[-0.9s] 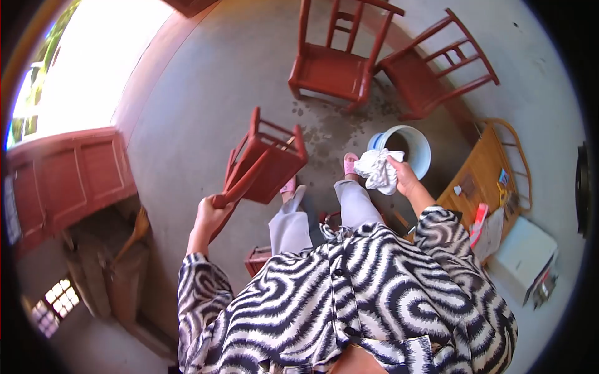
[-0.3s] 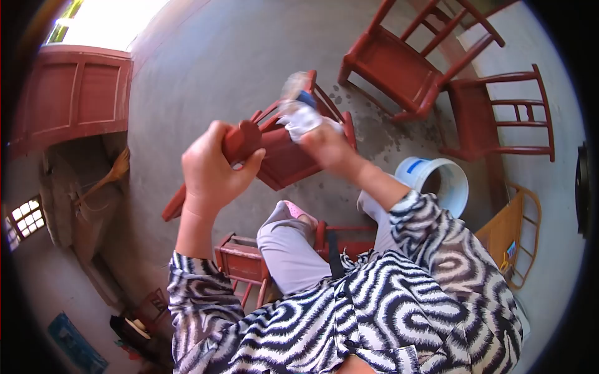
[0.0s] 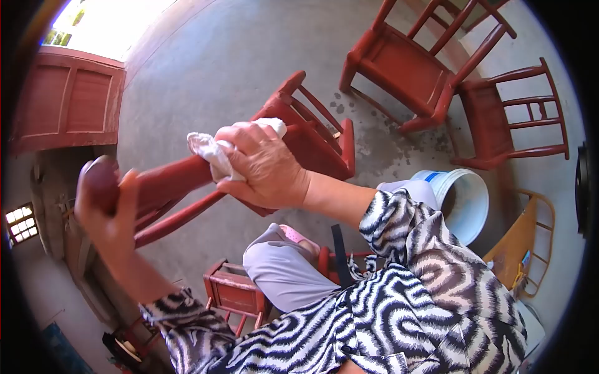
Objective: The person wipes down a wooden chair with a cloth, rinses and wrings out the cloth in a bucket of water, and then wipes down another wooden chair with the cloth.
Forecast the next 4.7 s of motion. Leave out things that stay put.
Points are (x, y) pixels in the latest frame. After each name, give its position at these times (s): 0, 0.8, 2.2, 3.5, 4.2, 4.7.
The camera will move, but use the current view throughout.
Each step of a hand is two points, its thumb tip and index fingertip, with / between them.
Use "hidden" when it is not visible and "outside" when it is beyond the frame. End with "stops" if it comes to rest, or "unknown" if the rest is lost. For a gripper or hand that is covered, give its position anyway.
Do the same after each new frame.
red wooden chair: (285, 154) (285, 162) (258, 203) (260, 140) (272, 170) (273, 165)
white cloth: (223, 150) (233, 145) (284, 118) (332, 100) (327, 115) (338, 107)
left hand: (132, 168)/(116, 168) (156, 185)/(144, 191) (211, 177)/(172, 190) (202, 193)/(183, 181) (198, 197)/(204, 201) (207, 167)/(212, 174)
right hand: (227, 186)/(221, 144) (193, 169)/(196, 168) (289, 120)/(289, 115) (311, 123)/(320, 93) (315, 128)/(318, 105) (339, 124)/(340, 101)

